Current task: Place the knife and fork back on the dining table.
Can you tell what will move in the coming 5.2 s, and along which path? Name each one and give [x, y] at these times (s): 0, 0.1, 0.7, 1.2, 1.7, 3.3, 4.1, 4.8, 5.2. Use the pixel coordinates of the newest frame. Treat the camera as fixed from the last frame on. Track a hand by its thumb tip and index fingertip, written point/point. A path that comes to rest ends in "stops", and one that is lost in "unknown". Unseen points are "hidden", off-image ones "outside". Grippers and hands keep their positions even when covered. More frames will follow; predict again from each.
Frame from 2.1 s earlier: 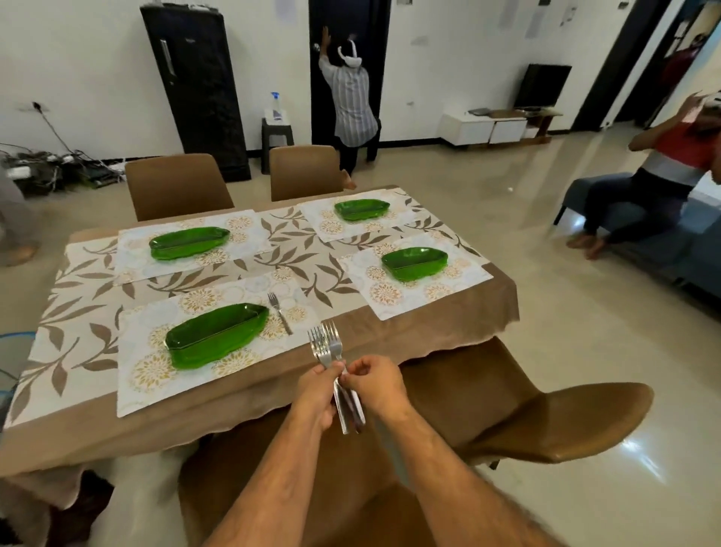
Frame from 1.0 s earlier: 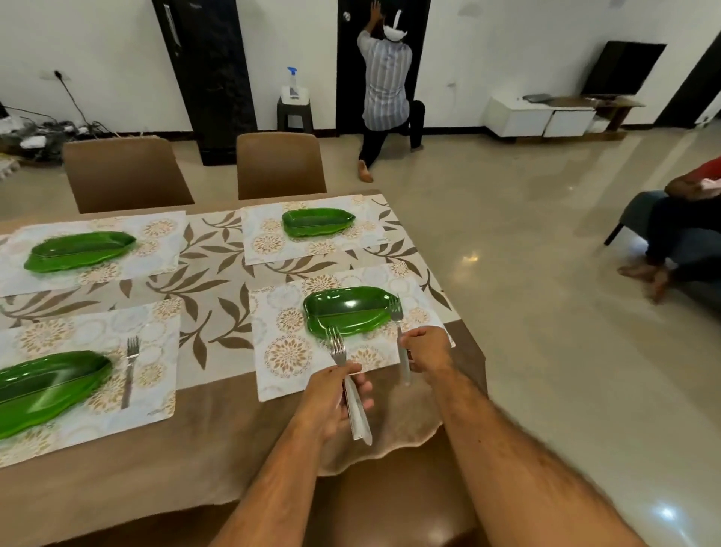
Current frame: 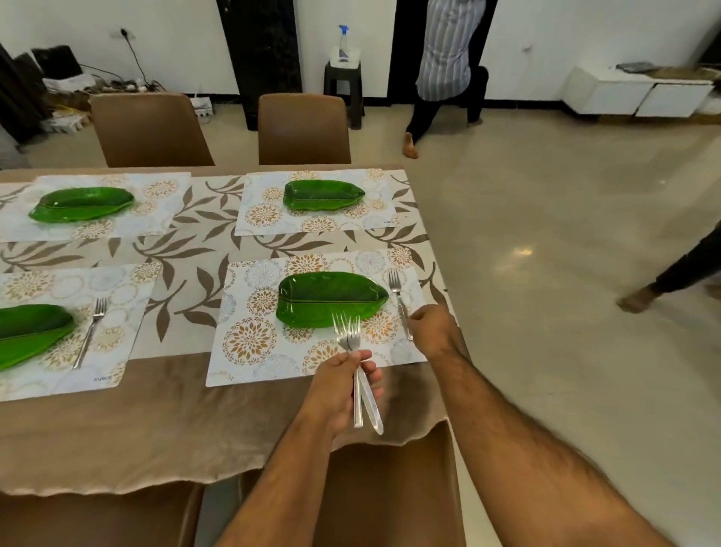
silver fork: [362, 378] [373, 382] [512, 351] [507, 282] [422, 191] [376, 204] [374, 195] stops
silver fork: [356, 374] [369, 380] [536, 369] [541, 289] [420, 200] [353, 171] [362, 119] [324, 88] [289, 76]
left hand: [359, 357]/[372, 357] [371, 361]/[384, 362] [519, 352]/[536, 359] [521, 275]/[528, 278] [415, 201]/[418, 205] [351, 166]/[349, 174] [360, 130]/[363, 131] [320, 90]/[320, 93] [291, 77]/[289, 80]
right hand: [412, 321]/[409, 326] [395, 333]/[397, 340] [520, 334]/[523, 340] [522, 263]/[521, 269] [428, 189]/[430, 187] [370, 176]/[370, 175] [356, 114]/[355, 118] [319, 84]/[317, 85] [285, 73]/[283, 72]

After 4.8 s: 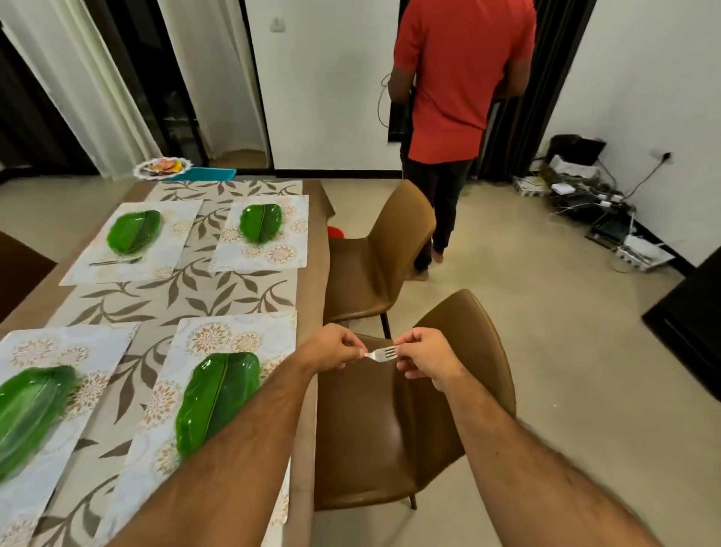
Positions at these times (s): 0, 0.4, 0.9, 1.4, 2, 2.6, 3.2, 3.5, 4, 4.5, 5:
silver fork: [370, 355] [422, 302] [373, 266] [296, 235] [260, 250] stops
left hand: [366, 351]/[367, 354] [415, 305]/[414, 304] [369, 260]/[349, 254] [333, 252]/[317, 254] [300, 246]/[285, 251] [303, 246]/[289, 252] [325, 236]/[313, 237] [347, 243]/[334, 243] [374, 289]/[356, 291] [330, 398]/[311, 400] outside
right hand: [398, 348]/[396, 345] [444, 295]/[444, 292] [397, 259]/[395, 255] [323, 238]/[323, 235] [287, 248]/[283, 252] [290, 249]/[286, 253] [320, 234]/[320, 237] [344, 233]/[343, 237] [369, 281]/[370, 284] [331, 376]/[335, 378] outside

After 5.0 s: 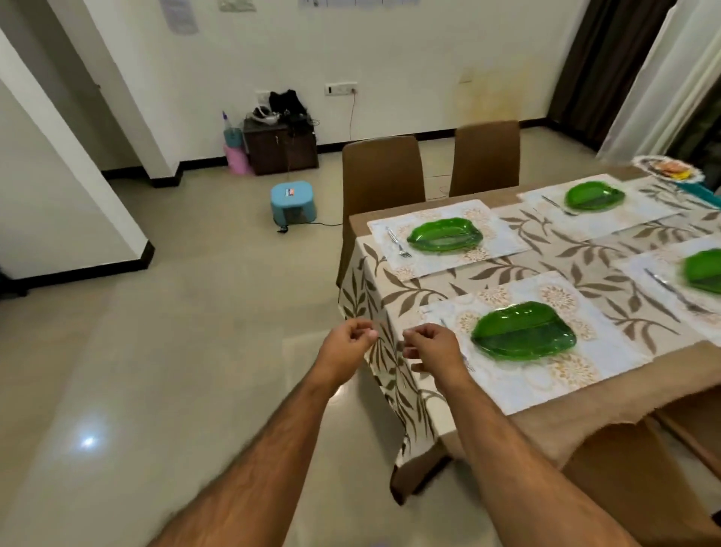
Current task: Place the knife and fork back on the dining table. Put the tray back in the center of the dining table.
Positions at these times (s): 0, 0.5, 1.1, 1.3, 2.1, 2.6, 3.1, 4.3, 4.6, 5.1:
ornate silver tray with snack packets: [668, 169] [668, 169] [668, 169] [668, 169] [668, 169] [668, 169] [668, 169] [660, 173] [673, 166] [714, 130]
left hand: [375, 332]/[375, 323] [291, 199]/[292, 198] [303, 128]/[306, 130] [327, 116]/[331, 117] [416, 95]/[420, 98] [498, 85]/[502, 88] [578, 87]/[581, 89] [668, 157]/[669, 160] [678, 155]/[679, 160] outside
right hand: [405, 334]/[405, 339] [314, 202]/[314, 206] [320, 133]/[322, 136] [342, 121]/[343, 123] [422, 101]/[421, 104] [505, 83]/[506, 87] [574, 97]/[573, 101] [652, 183]/[653, 185] [664, 171]/[667, 168] [689, 133]/[689, 125]

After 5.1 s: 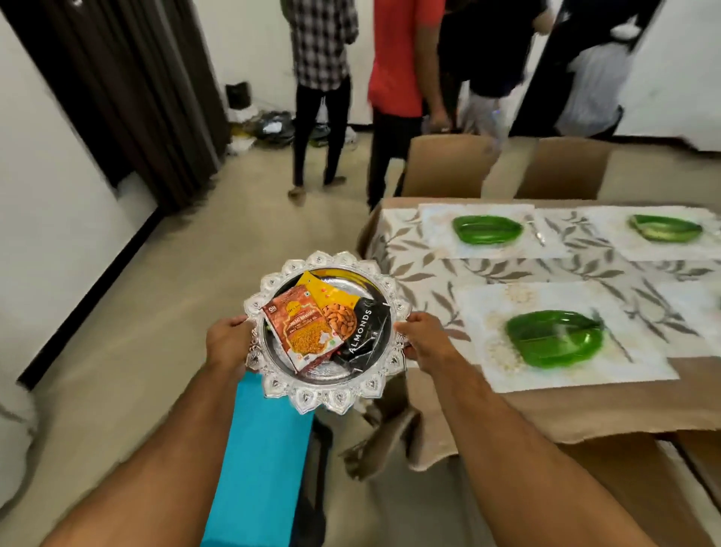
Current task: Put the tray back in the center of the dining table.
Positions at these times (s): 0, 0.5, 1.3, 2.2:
ornate silver tray with snack packets: [327, 330] [503, 288] [613, 273] [649, 252]
left hand: [254, 327]/[253, 324] [440, 258]/[440, 254] [552, 239]/[551, 239] [597, 236]/[596, 229]
right hand: [395, 332]/[402, 330] [575, 299]/[582, 300] [674, 305]/[682, 314] [697, 280]/[705, 285]

